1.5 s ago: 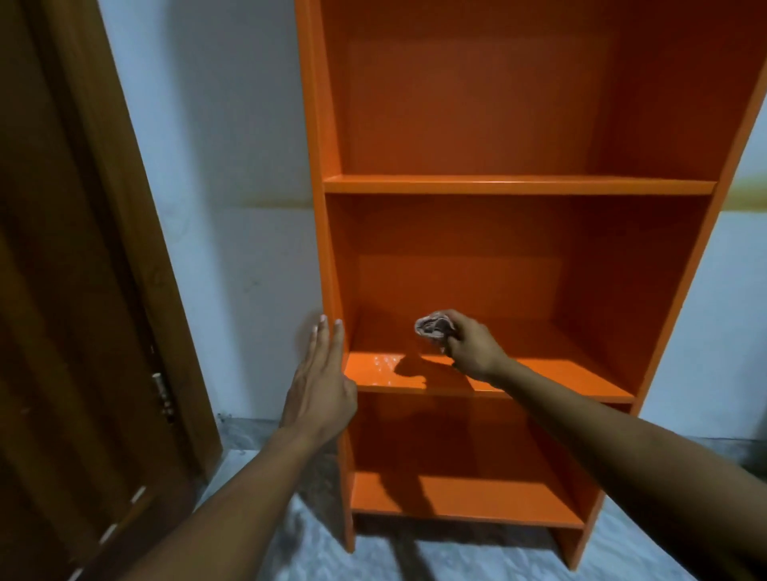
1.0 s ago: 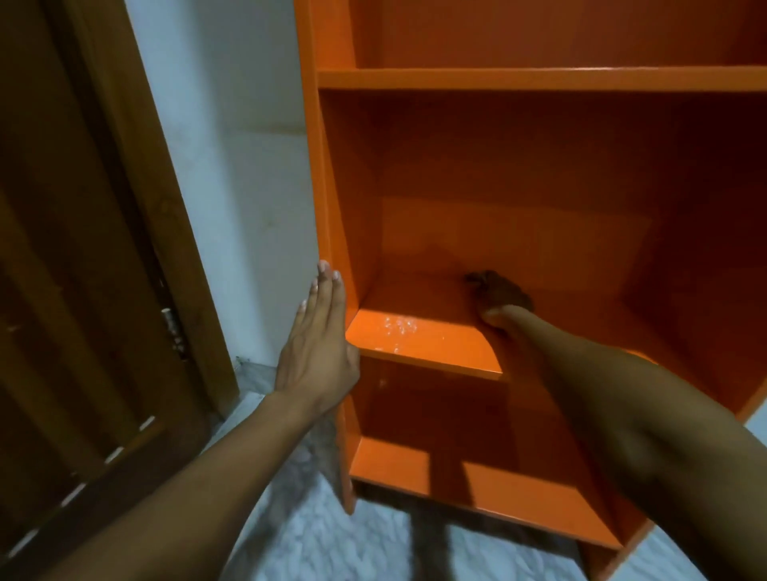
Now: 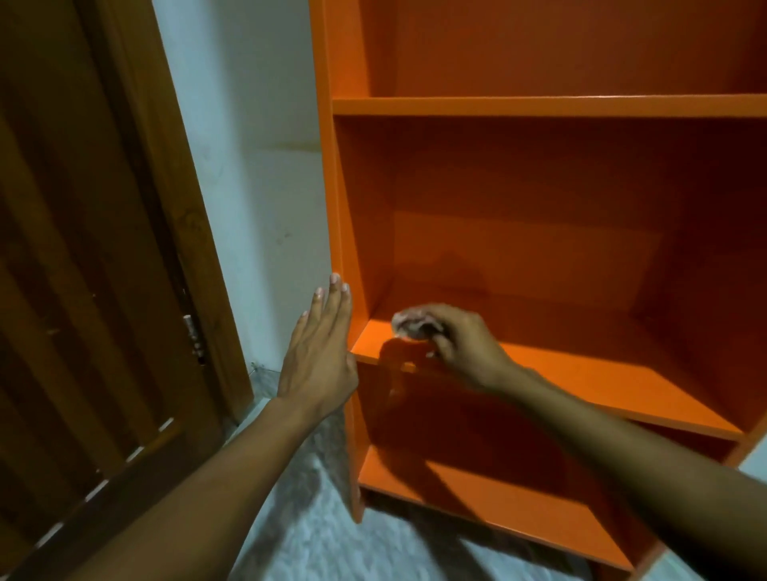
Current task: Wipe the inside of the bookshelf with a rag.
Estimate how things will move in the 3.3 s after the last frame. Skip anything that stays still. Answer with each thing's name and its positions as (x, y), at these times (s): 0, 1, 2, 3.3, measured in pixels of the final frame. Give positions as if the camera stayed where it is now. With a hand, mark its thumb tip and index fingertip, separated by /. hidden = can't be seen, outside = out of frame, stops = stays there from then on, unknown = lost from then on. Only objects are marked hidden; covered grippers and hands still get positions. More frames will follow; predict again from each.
white and red checked rag: (415, 323) (384, 305) (365, 371) (595, 511)
left hand: (343, 346)/(339, 280) (334, 338)/(338, 280) (324, 325)/(338, 276) (473, 528)/(463, 484)
right hand: (442, 339)/(403, 318) (377, 307)/(376, 320) (368, 409)/(360, 403) (613, 535)/(585, 495)

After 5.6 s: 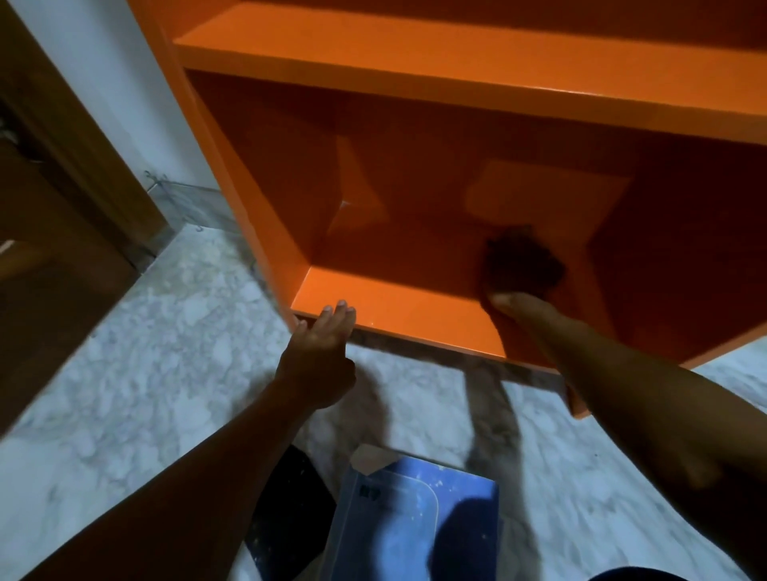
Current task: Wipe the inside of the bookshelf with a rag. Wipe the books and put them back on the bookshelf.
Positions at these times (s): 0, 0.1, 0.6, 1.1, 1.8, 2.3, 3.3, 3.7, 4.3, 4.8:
white and red checked rag: (515, 249) (469, 245) (348, 347) (362, 222) (291, 336) (273, 302) (618, 418) (515, 446) (443, 411) (395, 382)
blue Chinese math textbook: (413, 527) (413, 527) (413, 527) (413, 527) (413, 527) (413, 527) (413, 527) outside outside outside
left hand: (336, 368)/(346, 317) (336, 369)/(347, 320) (278, 368)/(290, 304) (273, 335)/(273, 290) (237, 318)/(240, 255) (207, 324)/(210, 268) (431, 415)/(438, 379) (386, 532)/(347, 490) (376, 492)/(346, 482) (362, 491)/(357, 487)
right hand: (460, 290)/(463, 277) (437, 281)/(440, 266) (370, 353)/(339, 340) (347, 231)/(353, 219) (306, 365)/(289, 343) (295, 333)/(277, 317) (602, 431)/(589, 416) (503, 439)/(512, 441) (429, 405)/(428, 415) (373, 375)/(374, 389)

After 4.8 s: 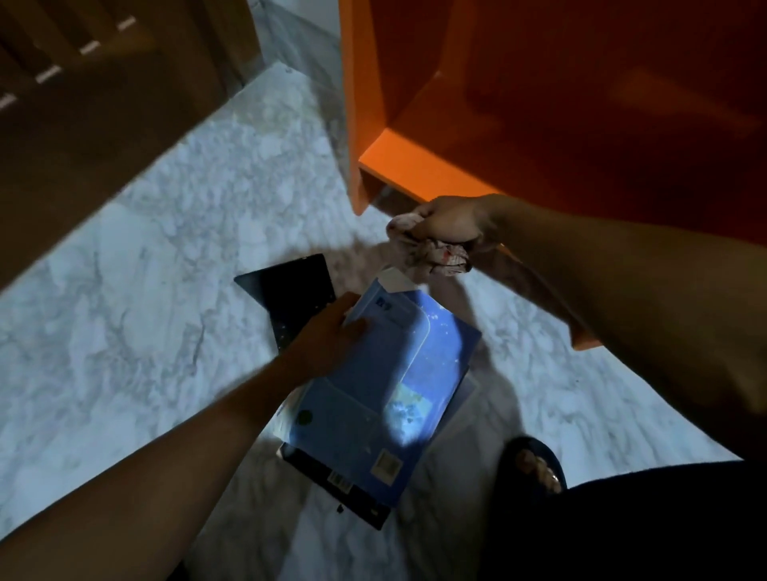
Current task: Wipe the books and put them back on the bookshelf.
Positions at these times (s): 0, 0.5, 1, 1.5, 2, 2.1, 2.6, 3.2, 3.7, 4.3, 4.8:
white and red checked rag: (429, 247) (445, 261) (474, 177) (536, 124) outside hidden (288, 467) outside (69, 537) (504, 515) (465, 494)
blue Chinese math textbook: (381, 389) (389, 399) (328, 353) (317, 344) hidden hidden (145, 303) (313, 445) (107, 367) (173, 372) (313, 465)
left hand: (375, 317)/(371, 315) (366, 341)/(371, 315) (235, 285)/(228, 254) unknown
right hand: (412, 236)/(409, 246) (434, 257)/(434, 267) (473, 166)/(454, 166) (473, 138)/(475, 72) outside unknown

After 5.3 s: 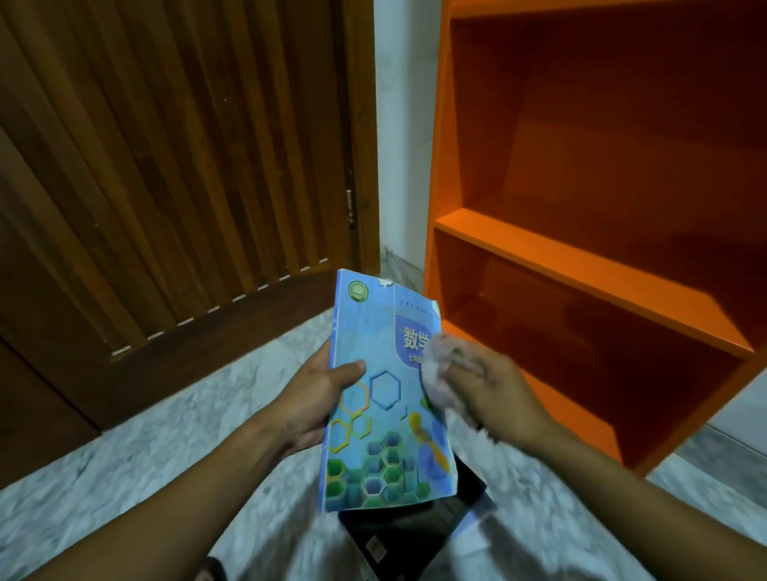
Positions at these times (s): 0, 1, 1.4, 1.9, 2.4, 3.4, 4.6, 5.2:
white and red checked rag: (446, 371) (405, 402) (358, 299) (355, 438) (430, 401) (503, 248) (523, 224) (520, 241)
blue Chinese math textbook: (383, 395) (341, 385) (371, 416) (280, 364) (376, 341) (523, 73) (544, 117) (518, 150)
left hand: (365, 364)/(373, 331) (316, 323)/(333, 310) (340, 321)/(373, 317) (273, 289)/(295, 283) (312, 283)/(340, 268) (422, 213)/(425, 190) (479, 192)/(474, 185) (453, 185)/(455, 177)
right hand: (445, 365)/(436, 364) (415, 397)/(391, 387) (350, 318)/(341, 286) (380, 450)/(343, 438) (413, 357)/(421, 320) (511, 203)/(520, 206) (528, 192)/(525, 197) (523, 208)/(522, 215)

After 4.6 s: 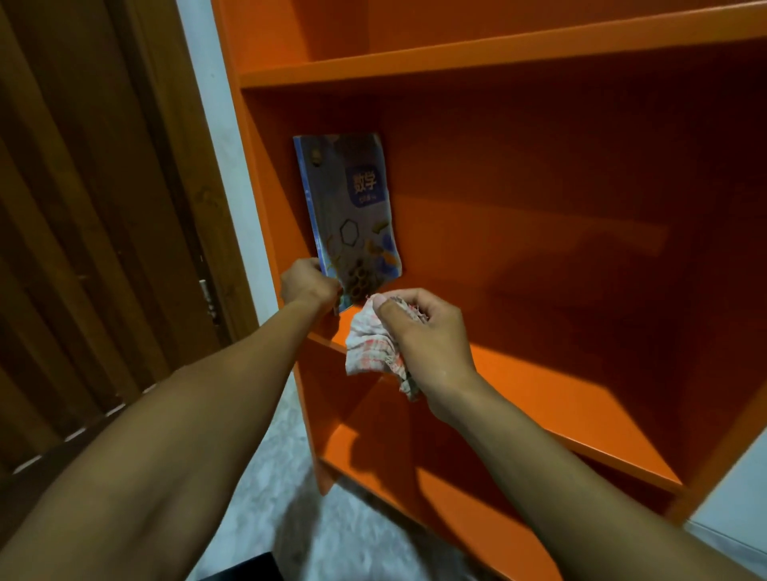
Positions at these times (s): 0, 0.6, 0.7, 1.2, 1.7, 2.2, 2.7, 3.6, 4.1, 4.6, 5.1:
white and red checked rag: (379, 341) (377, 369) (364, 401) outside outside outside outside (393, 528) outside outside (170, 528)
blue Chinese math textbook: (350, 219) (327, 236) stops
left hand: (340, 282)/(334, 273) (298, 284)/(300, 272) (271, 316)/(279, 305) outside outside outside outside outside outside outside outside
right hand: (378, 298)/(375, 304) (373, 323)/(373, 332) (358, 351)/(358, 362) (287, 576)/(300, 573) (287, 569)/(299, 565) (363, 580)/(371, 536) outside/(277, 563) (390, 510)/(384, 486) outside outside (163, 563)/(182, 471)

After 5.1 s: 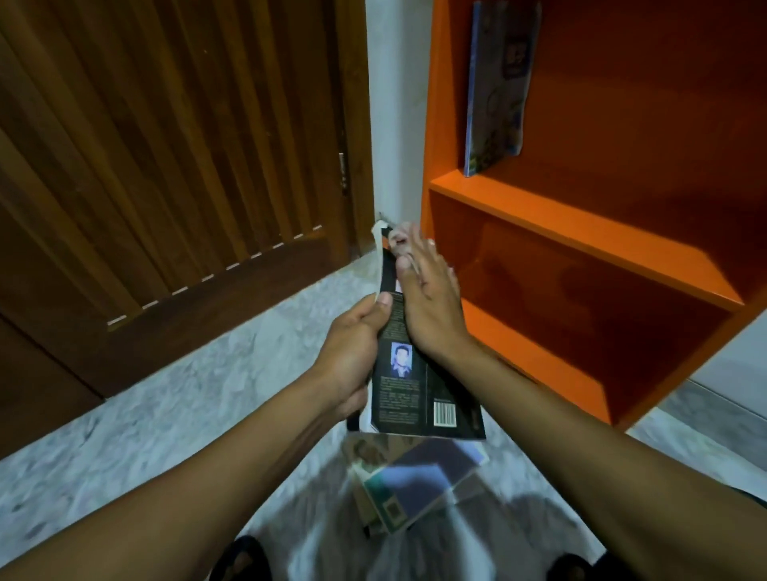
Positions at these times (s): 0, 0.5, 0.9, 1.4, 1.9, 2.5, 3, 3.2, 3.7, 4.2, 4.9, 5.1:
white and red checked rag: (403, 244) (361, 359) (434, 373) (433, 336) (453, 313) (393, 321) (439, 314) (413, 247) (355, 364) (412, 364) (478, 245) (506, 202)
black Cyber Law book: (419, 353) (357, 281) (351, 287) (399, 323) (379, 332) (360, 322) (347, 339) (402, 379) (344, 308) (339, 292) (425, 181) (458, 105)
left hand: (387, 302)/(410, 306) (310, 269)/(335, 260) (290, 271)/(316, 269) (426, 284)/(397, 251) (339, 287)/(345, 274) (325, 270)/(343, 266) (294, 274)/(318, 280) (373, 301)/(395, 305) (295, 264)/(338, 274) (274, 233)/(303, 232) (386, 238)/(388, 216) (427, 170)/(429, 147)
right hand: (402, 256)/(407, 219) (367, 378)/(341, 364) (449, 340)/(425, 340) (399, 337)/(395, 312) (462, 277)/(442, 283) (399, 349)/(379, 317) (467, 272)/(441, 273) (417, 249)/(398, 230) (360, 384)/(335, 364) (399, 324)/(414, 293) (464, 211)/(471, 201) (507, 164)/(521, 154)

